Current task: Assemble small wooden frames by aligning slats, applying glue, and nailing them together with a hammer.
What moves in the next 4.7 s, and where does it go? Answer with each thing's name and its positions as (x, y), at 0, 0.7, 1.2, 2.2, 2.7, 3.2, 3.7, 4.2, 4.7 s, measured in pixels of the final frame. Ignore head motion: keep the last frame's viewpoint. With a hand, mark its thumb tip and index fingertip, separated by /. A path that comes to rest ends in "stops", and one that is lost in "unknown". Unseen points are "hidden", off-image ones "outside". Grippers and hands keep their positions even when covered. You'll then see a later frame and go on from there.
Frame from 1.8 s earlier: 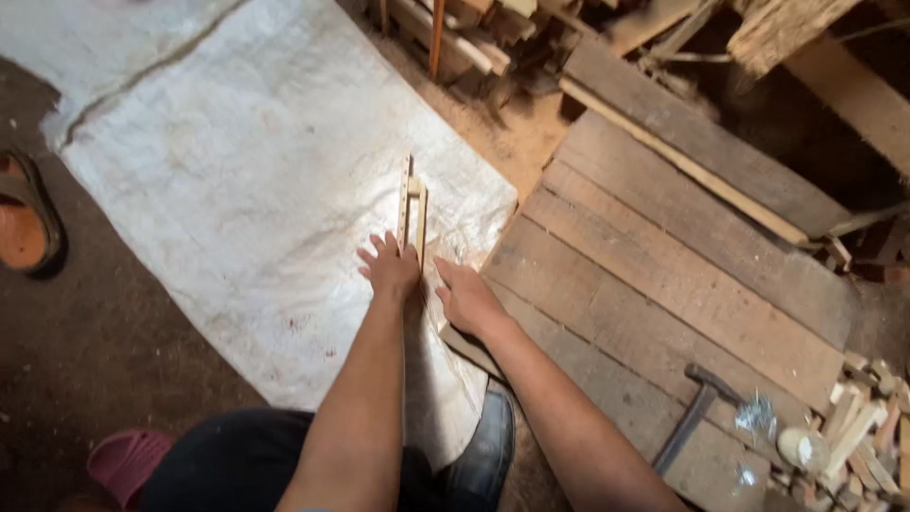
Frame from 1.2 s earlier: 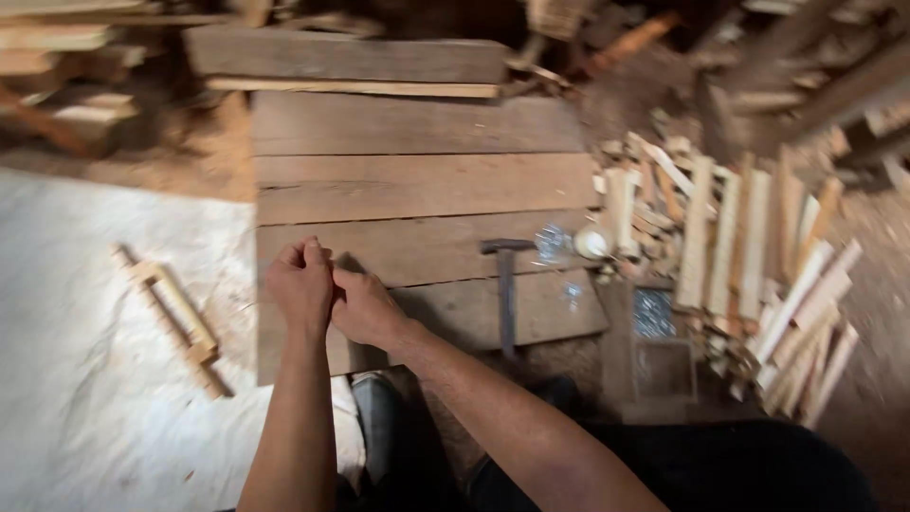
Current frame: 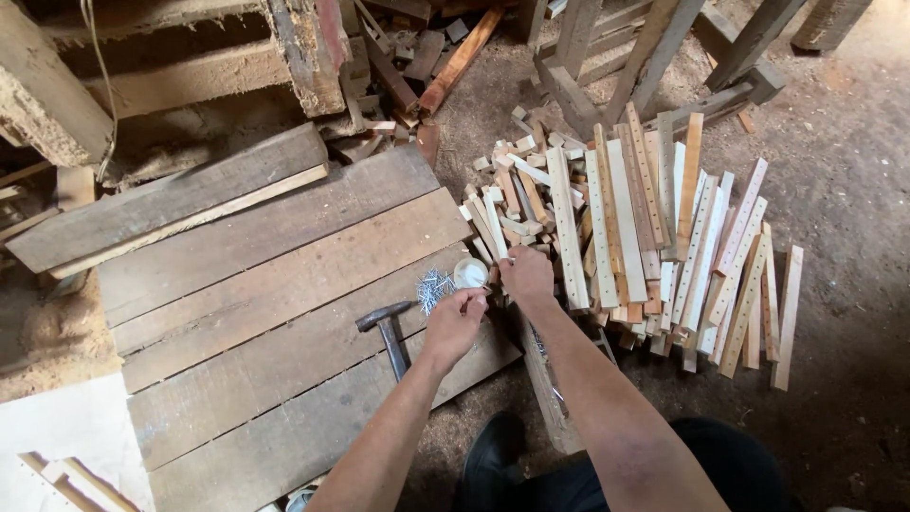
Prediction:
pale wooden slat: hidden (365, 297) (351, 373) (294, 391) stops
dark metal hammer: (394, 346) (394, 346) (394, 346) (394, 346) (394, 346) (397, 355) (360, 348) (332, 363) (334, 362)
left hand: (481, 300)/(486, 294) (368, 310)/(363, 297) (376, 360)/(372, 346) (320, 361)/(302, 343) (317, 352)/(318, 352) stops
right hand: (505, 263)/(510, 256) (417, 357)/(416, 353) (464, 338)/(470, 335) (337, 351)/(327, 342) (329, 350)/(333, 332) (377, 362)/(404, 352) (350, 362)/(358, 344) (337, 379)/(327, 350) (341, 378)/(329, 347)

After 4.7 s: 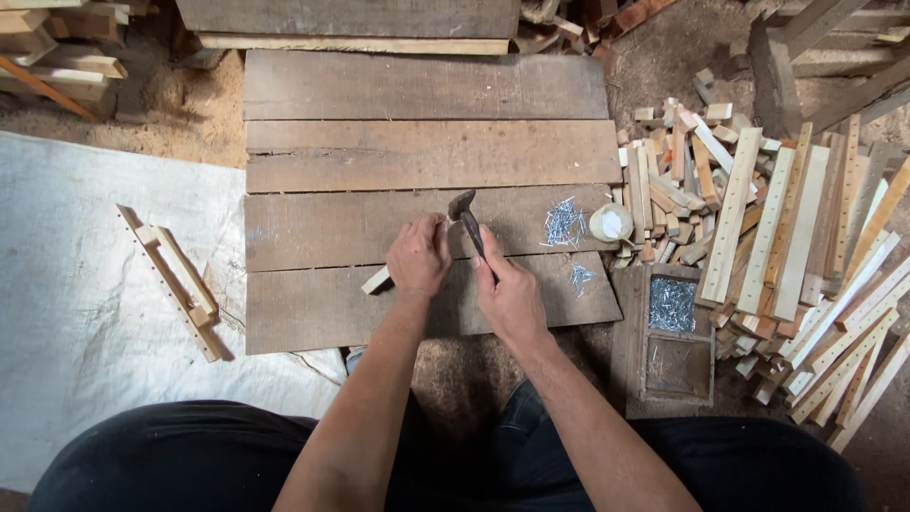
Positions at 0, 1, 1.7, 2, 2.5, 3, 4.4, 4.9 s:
pale wooden slat: (407, 255) (408, 254) (409, 254) (408, 253) (408, 253) (409, 255) (427, 250) (427, 250)
dark metal hammer: (478, 245) (474, 243) (467, 240) (469, 237) (466, 235) (501, 249) (513, 258) (512, 257)
left hand: (440, 227)/(440, 224) (437, 232)/(437, 219) (437, 231)/(434, 219) (436, 228)/(434, 215) (435, 229)/(430, 211) (447, 237)/(436, 223) (470, 234)/(469, 234) (459, 224)/(461, 221)
right hand: (482, 262)/(480, 228) (475, 258)/(476, 223) (470, 261)/(473, 226) (468, 258)/(475, 224) (466, 256)/(470, 222) (493, 256)/(507, 235) (478, 235)/(482, 219) (492, 274)/(514, 276)

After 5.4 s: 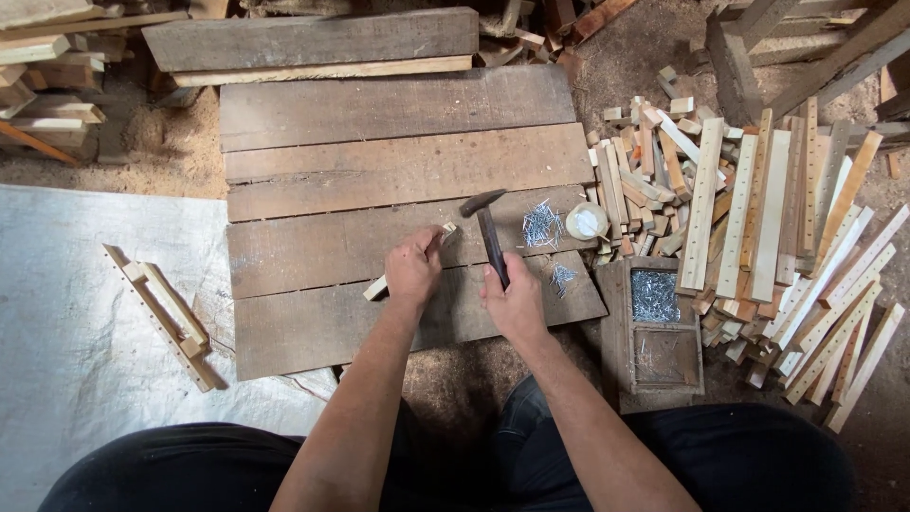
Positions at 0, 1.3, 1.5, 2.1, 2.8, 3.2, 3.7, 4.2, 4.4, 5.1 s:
pale wooden slat: (409, 262) (407, 262) (407, 266) (406, 261) (407, 265) (410, 264) (411, 264) (412, 237) (431, 236) (412, 260)
dark metal hammer: (493, 249) (464, 258) (460, 258) (464, 258) (459, 254) (464, 250) (492, 252) (499, 258) stops
left hand: (436, 244)/(442, 235) (435, 247)/(434, 231) (436, 249)/(430, 230) (439, 244)/(428, 230) (434, 248)/(428, 228) (437, 249)/(429, 229) (434, 247)/(422, 252) (408, 218)/(401, 230) (442, 255)/(434, 221) (521, 263)/(516, 248)
right hand: (489, 267)/(487, 271) (469, 283)/(468, 253) (466, 279)/(465, 249) (467, 277)/(467, 250) (464, 274)/(464, 240) (466, 271)/(469, 239) (488, 258)/(499, 234) (459, 255)/(463, 250) (470, 247)/(470, 242) (556, 292)/(562, 284)

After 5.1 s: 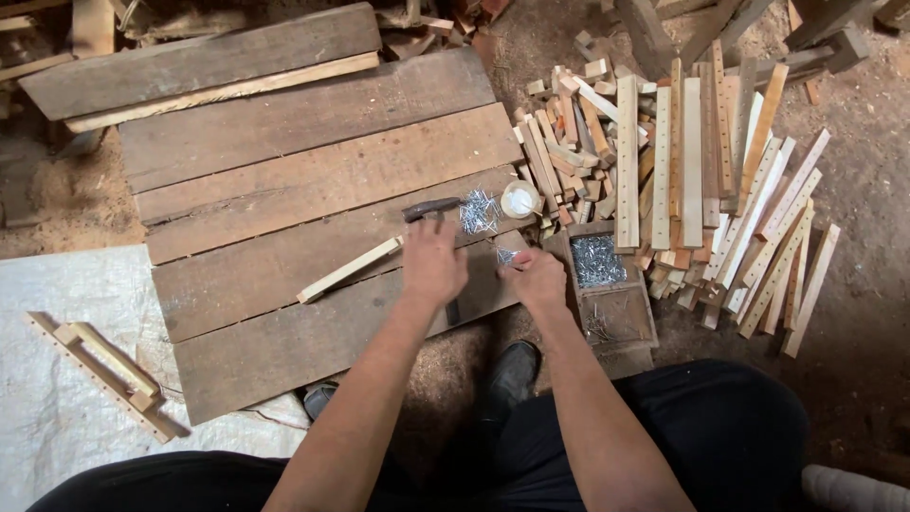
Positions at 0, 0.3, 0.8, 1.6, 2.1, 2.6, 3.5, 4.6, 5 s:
dark metal hammer: (442, 253) (442, 253) (442, 253) (442, 253) (442, 253) (440, 246) (414, 239) (400, 245) (399, 238)
left hand: (460, 251)/(453, 237) (481, 269)/(478, 255) (437, 240)/(440, 239) (409, 250)/(413, 248) (363, 242)/(364, 244) (376, 231)/(375, 231) (383, 233)/(380, 230) (375, 242)/(369, 220) (375, 245)/(365, 218)
right hand: (505, 272)/(511, 264) (512, 267)/(506, 263) (445, 239)/(442, 235) (409, 240)/(409, 237) (404, 261)/(404, 261) (424, 250)/(429, 234) (422, 260)/(418, 229) (409, 268)/(404, 234) (403, 260)/(399, 224)

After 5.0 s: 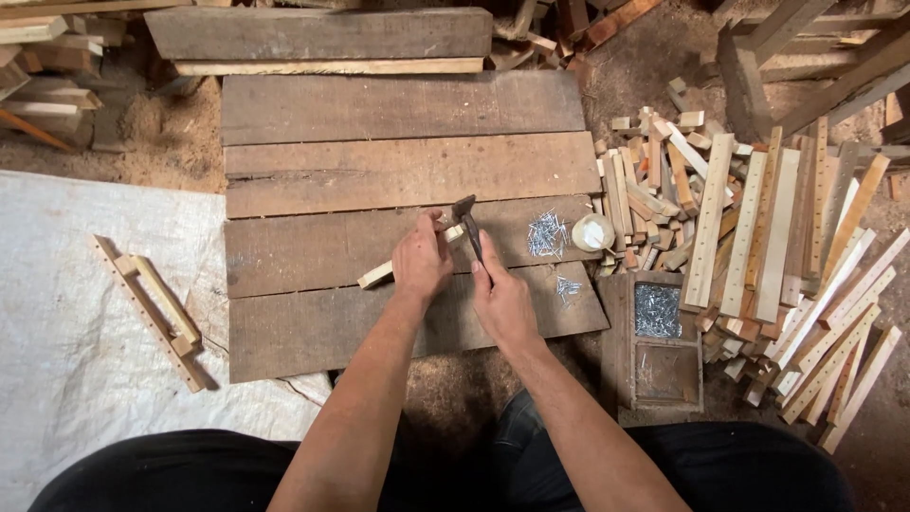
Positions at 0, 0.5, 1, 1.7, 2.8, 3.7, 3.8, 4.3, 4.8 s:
dark metal hammer: (476, 246) (472, 249) (504, 259) (501, 266) (501, 266) (485, 264) (481, 269) (477, 269) (473, 261)
left hand: (441, 245)/(438, 217) (443, 239)/(440, 217) (449, 248)/(440, 241) (497, 258)/(498, 237) (444, 233)/(446, 232) (445, 241)/(448, 240) (447, 241)/(448, 240) (447, 240)/(450, 237) (448, 247)/(441, 231)
right hand: (477, 269)/(480, 232) (474, 272)/(476, 234) (493, 268)/(497, 254) (554, 257)/(553, 260) (488, 277)/(512, 266) (490, 284)/(482, 287) (486, 284)/(483, 284) (483, 282)/(476, 292) (477, 276)/(475, 289)

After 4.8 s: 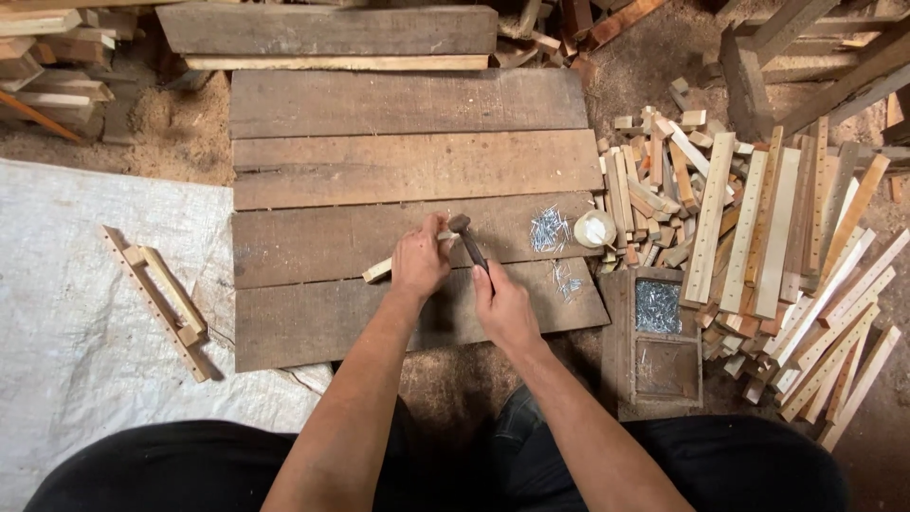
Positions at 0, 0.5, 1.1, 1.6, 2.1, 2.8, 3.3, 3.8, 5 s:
pale wooden slat: (411, 255) (410, 254) (411, 253) (413, 252) (413, 253) (444, 260) (500, 274) (505, 275) (512, 271)
dark metal hammer: (475, 255) (486, 262) (486, 254) (476, 244) (476, 249) (501, 271) stops
thin glue applicator stick: (607, 243) (607, 243) (607, 243) (607, 243) (607, 243) (607, 243) (606, 240) (600, 236) (570, 238)
left hand: (449, 242)/(443, 226) (448, 244)/(444, 225) (448, 245)/(443, 224) (446, 245)/(440, 221) (446, 245)/(440, 223) (452, 232)/(457, 246) (509, 251)/(513, 257) (513, 254)/(517, 257) (525, 250)/(531, 259)
right hand: (478, 269)/(477, 283) (484, 279)/(483, 284) (485, 272)/(487, 281) (475, 260)/(476, 282) (478, 260)/(480, 283) (536, 249)/(534, 256) (601, 244)/(600, 245) (595, 238)/(589, 247) (579, 255)/(578, 249)

